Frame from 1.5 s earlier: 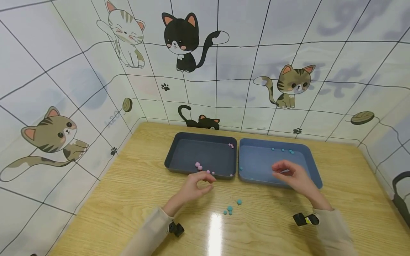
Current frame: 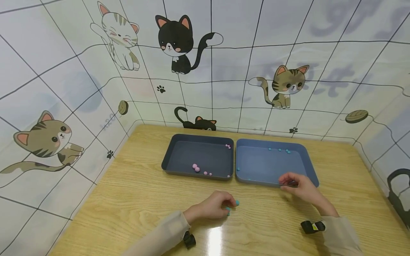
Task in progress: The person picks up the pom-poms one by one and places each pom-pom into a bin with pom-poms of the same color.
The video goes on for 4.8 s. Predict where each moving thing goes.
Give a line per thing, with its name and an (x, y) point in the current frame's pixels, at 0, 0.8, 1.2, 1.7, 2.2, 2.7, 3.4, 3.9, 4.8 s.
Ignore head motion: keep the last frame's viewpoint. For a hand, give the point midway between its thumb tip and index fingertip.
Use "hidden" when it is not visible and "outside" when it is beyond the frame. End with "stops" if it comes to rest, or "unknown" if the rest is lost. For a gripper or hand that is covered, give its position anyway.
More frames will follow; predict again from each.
teal pom-pom: (228, 208) (232, 201) (235, 187) (246, 177) (255, 166) (263, 158) (263, 166) (258, 179) (258, 179)
left hand: (235, 210) (236, 202) (241, 187) (251, 174) (259, 164) (267, 156) (268, 150) (265, 151) (255, 169)

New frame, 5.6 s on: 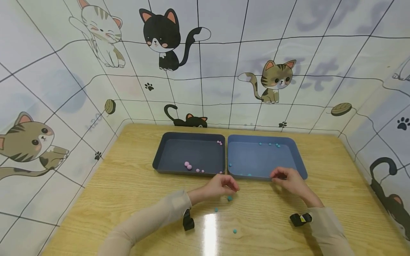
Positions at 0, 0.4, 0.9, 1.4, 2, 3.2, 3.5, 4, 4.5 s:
large teal pom-pom: (230, 198) (230, 198) (229, 199) (230, 198) (244, 177) (261, 147) (262, 146) (259, 144) (253, 167)
left hand: (239, 192) (237, 197) (234, 200) (235, 199) (248, 177) (265, 145) (266, 144) (264, 141) (258, 145)

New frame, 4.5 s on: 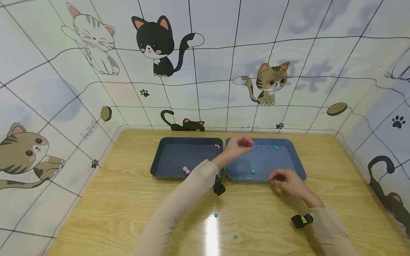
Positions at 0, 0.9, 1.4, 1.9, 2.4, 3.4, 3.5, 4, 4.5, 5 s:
small teal pom-pom: (216, 215) (216, 215) (216, 215) (216, 215) (216, 215) (215, 214) (215, 213) (227, 196) (233, 179) hidden
left hand: (255, 147) (242, 164) (234, 178) (229, 194) (223, 206) (220, 213) (221, 212) (232, 195) (238, 177) (243, 158)

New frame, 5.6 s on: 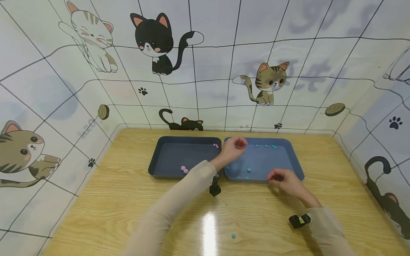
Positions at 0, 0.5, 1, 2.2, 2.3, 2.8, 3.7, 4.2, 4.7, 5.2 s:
small teal pom-pom: (233, 235) (233, 235) (233, 235) (233, 235) (233, 235) (233, 235) (233, 235) (233, 234) (236, 225) (239, 192)
left hand: (248, 147) (251, 143) (251, 143) (244, 184) (244, 188) (244, 202) (238, 232) (239, 235) (239, 225) (243, 193)

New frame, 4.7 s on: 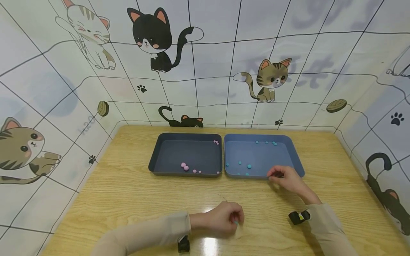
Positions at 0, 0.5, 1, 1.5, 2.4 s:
small teal pom-pom: (236, 223) (239, 189) (242, 167) (243, 153) hidden
left hand: (240, 223) (243, 191) (247, 167) (246, 153) unknown

